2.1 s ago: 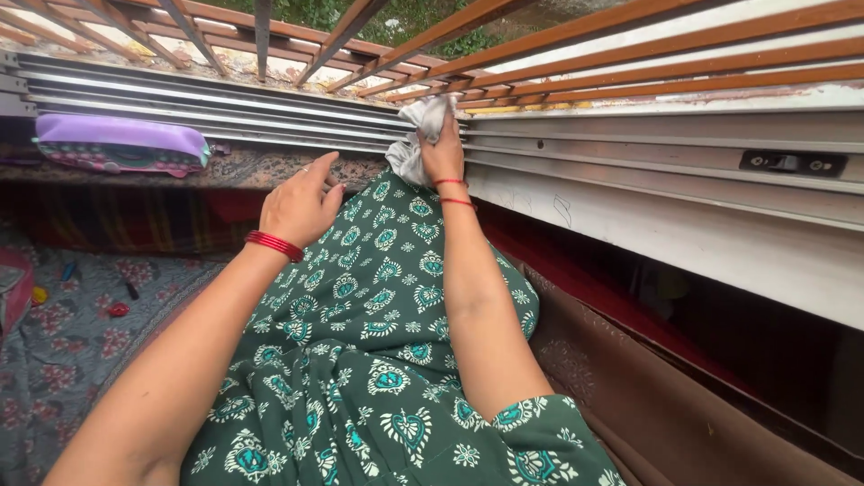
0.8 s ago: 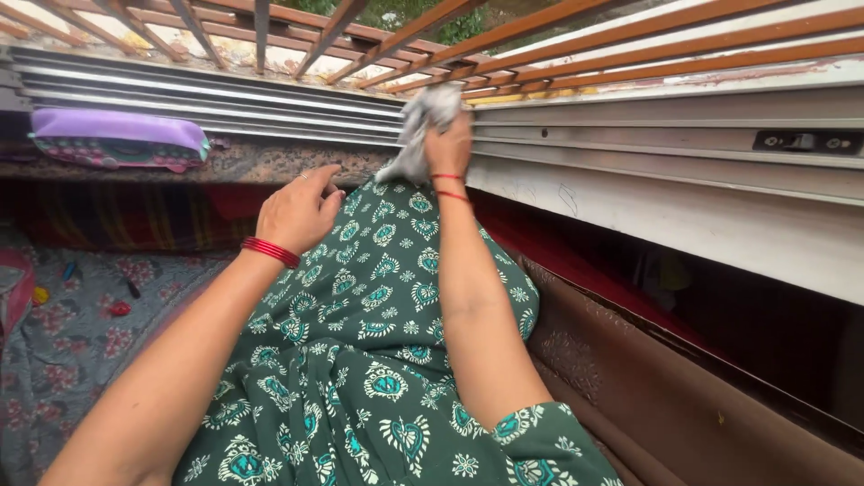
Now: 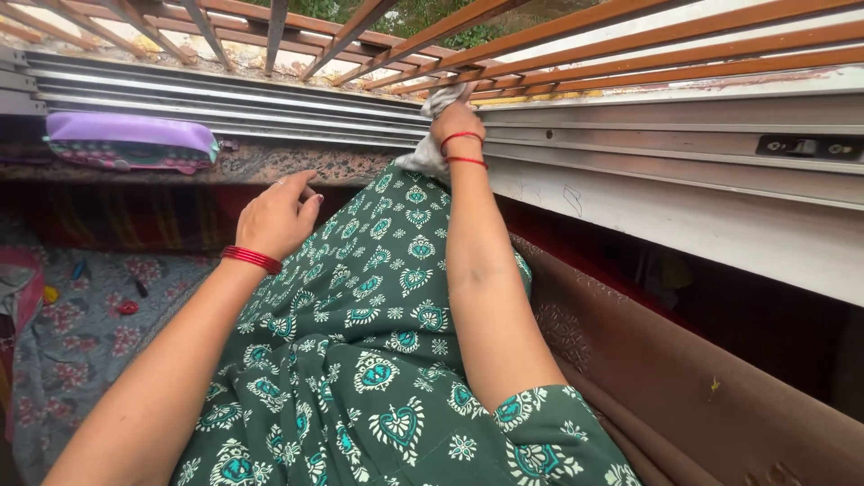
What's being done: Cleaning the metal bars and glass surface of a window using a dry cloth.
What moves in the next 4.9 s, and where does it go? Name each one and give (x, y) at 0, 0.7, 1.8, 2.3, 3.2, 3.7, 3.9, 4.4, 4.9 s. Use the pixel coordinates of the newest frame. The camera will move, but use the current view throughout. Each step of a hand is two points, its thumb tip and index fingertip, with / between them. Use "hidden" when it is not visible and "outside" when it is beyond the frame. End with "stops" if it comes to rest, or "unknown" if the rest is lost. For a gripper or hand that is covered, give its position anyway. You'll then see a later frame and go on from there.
white cleaning cloth: (432, 132) (418, 110) (381, 105) (378, 120) (305, 162) (293, 168) (285, 168) (277, 175) (273, 166)
left hand: (317, 197)/(313, 174) (311, 193)/(308, 168) (302, 197)/(298, 171) (293, 198)/(287, 173) (291, 156)/(312, 154) (280, 161)/(293, 160) (268, 160)/(281, 168) (230, 158)/(276, 152) (217, 147)/(270, 136)
right hand: (440, 121)/(482, 82) (443, 93)/(466, 76) (391, 104)/(412, 69) (391, 87)/(409, 70) (299, 188)/(309, 132) (268, 196)/(280, 151) (253, 194)/(270, 142) (263, 197)/(263, 151) (261, 175)/(265, 143)

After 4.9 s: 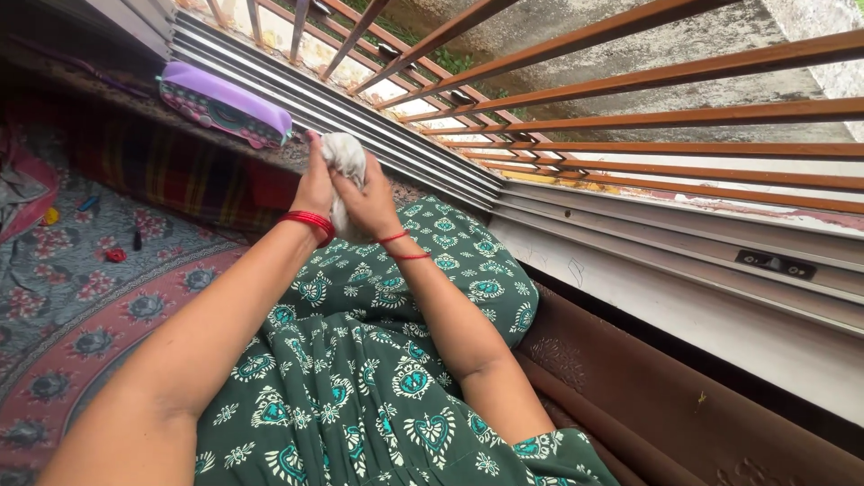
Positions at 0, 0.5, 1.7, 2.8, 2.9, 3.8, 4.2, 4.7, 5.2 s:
white cleaning cloth: (344, 167) (426, 130) (424, 133) (403, 113) (402, 114) (367, 108) (363, 80) (384, 94) (375, 177)
left hand: (303, 136)/(347, 142) (329, 164)/(332, 171) (331, 171)/(332, 177) (357, 152)/(340, 136) (356, 157)/(340, 141) (347, 169)/(333, 157) (335, 176)/(323, 164) (334, 177)/(321, 165) (348, 169)/(337, 156)
right hand: (335, 172)/(346, 146) (411, 145)/(439, 107) (422, 145)/(431, 103) (397, 110)/(401, 76) (395, 118)/(399, 77) (371, 131)/(371, 77) (365, 80)/(377, 43) (376, 91)/(378, 49) (374, 183)/(383, 139)

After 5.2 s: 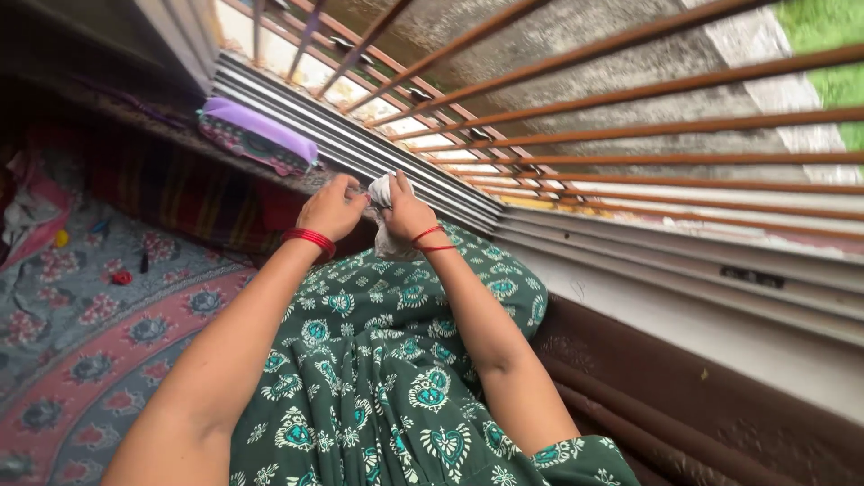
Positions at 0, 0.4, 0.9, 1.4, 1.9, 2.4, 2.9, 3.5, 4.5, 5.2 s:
white cleaning cloth: (386, 207) (404, 216) (404, 206) (394, 186) (373, 182) (364, 179) (378, 183) (392, 189) (405, 190) (399, 228)
left hand: (366, 198)/(354, 186) (379, 178)/(366, 165) (369, 175)/(357, 164) (365, 173)/(353, 163) (358, 165)/(355, 161) (346, 150)/(356, 154) (357, 154)/(355, 155) (372, 159)/(369, 151) (266, 88)/(268, 85) (274, 51)/(255, 28)
right hand: (385, 212)/(394, 172) (404, 223)/(421, 183) (402, 214)/(423, 187) (390, 183)/(404, 164) (367, 176)/(375, 158) (350, 179)/(365, 149) (371, 182)/(381, 152) (382, 187)/(388, 159) (395, 187)/(399, 160) (391, 221)/(402, 196)

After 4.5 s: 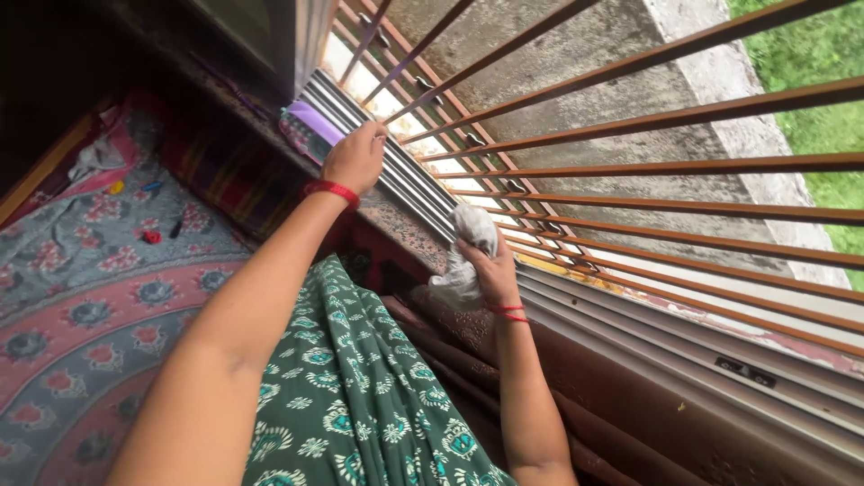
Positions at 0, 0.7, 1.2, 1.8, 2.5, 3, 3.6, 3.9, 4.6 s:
white cleaning cloth: (468, 250) (453, 281) (475, 319) (508, 324) (501, 316) (500, 309) (518, 318) (561, 329) (575, 202)
left hand: (382, 139)/(382, 137) (398, 114)/(388, 93) (400, 82)/(385, 55) (360, 55)/(346, 58) (365, 74)/(357, 64) (364, 82)/(358, 79) (368, 61)/(352, 61) (392, 83)/(385, 75) (387, 66)/(390, 51)
right hand: (461, 246)/(470, 223) (449, 273)/(462, 254) (475, 312)/(488, 292) (511, 317)/(526, 298) (502, 312)/(517, 296) (502, 306)/(517, 291) (515, 317)/(535, 302) (568, 329)/(592, 327) (556, 215)/(583, 222)

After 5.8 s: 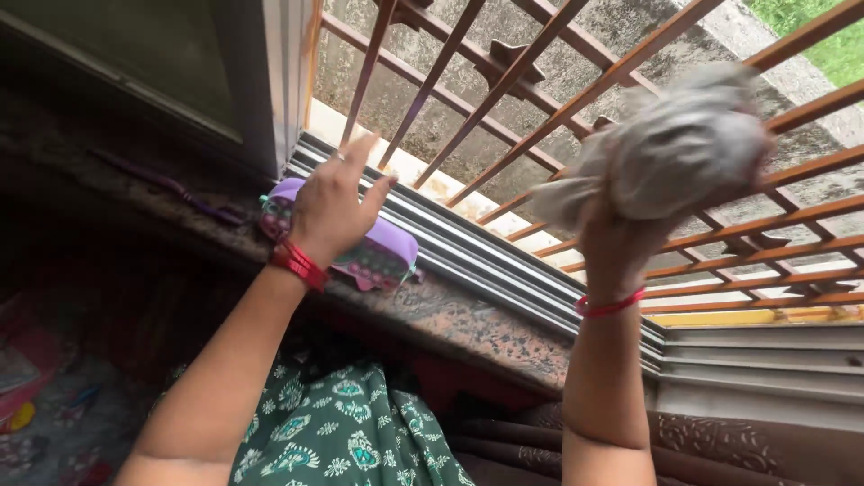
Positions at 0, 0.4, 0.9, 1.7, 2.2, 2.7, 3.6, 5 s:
white cleaning cloth: (661, 155) (385, 86) (329, 43) (328, 117) (361, 159) (394, 102) (362, 119) (389, 206)
purple pencil case: (344, 234) (344, 234) (344, 234) (344, 234) (344, 234) (344, 234) (344, 234) (224, 226)
left hand: (390, 179)/(374, 128) (355, 222)/(351, 188) (331, 239)/(333, 209) (327, 246)/(332, 215) (321, 238)/(329, 209) (363, 236)/(371, 205) (344, 240)/(347, 210) (166, 195)/(173, 199)
right hand: (610, 172)/(705, 173) (382, 98)/(388, 34) (341, 43)/outside (336, 68)/(337, 29) (370, 149)/(363, 99) (384, 90)/(416, 64) (372, 119)/(364, 56) (391, 208)/(384, 156)

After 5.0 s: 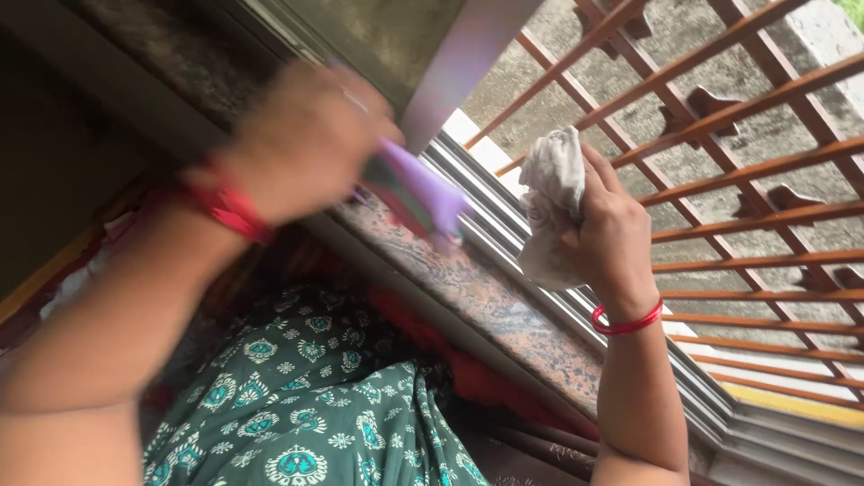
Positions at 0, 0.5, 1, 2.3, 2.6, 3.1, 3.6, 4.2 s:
white cleaning cloth: (553, 200) (552, 211) (524, 207) (525, 102) (505, 124) (558, 108) (587, 210) (613, 180)
purple pencil case: (398, 175) hidden hidden (238, 9) stops
right hand: (553, 202)/(568, 151) (559, 228)/(569, 168) (537, 218)/(548, 163) (508, 106)/(550, 49) (499, 136)/(527, 83) (550, 111)/(599, 72) (569, 207)/(627, 159) (612, 192)/(657, 141)

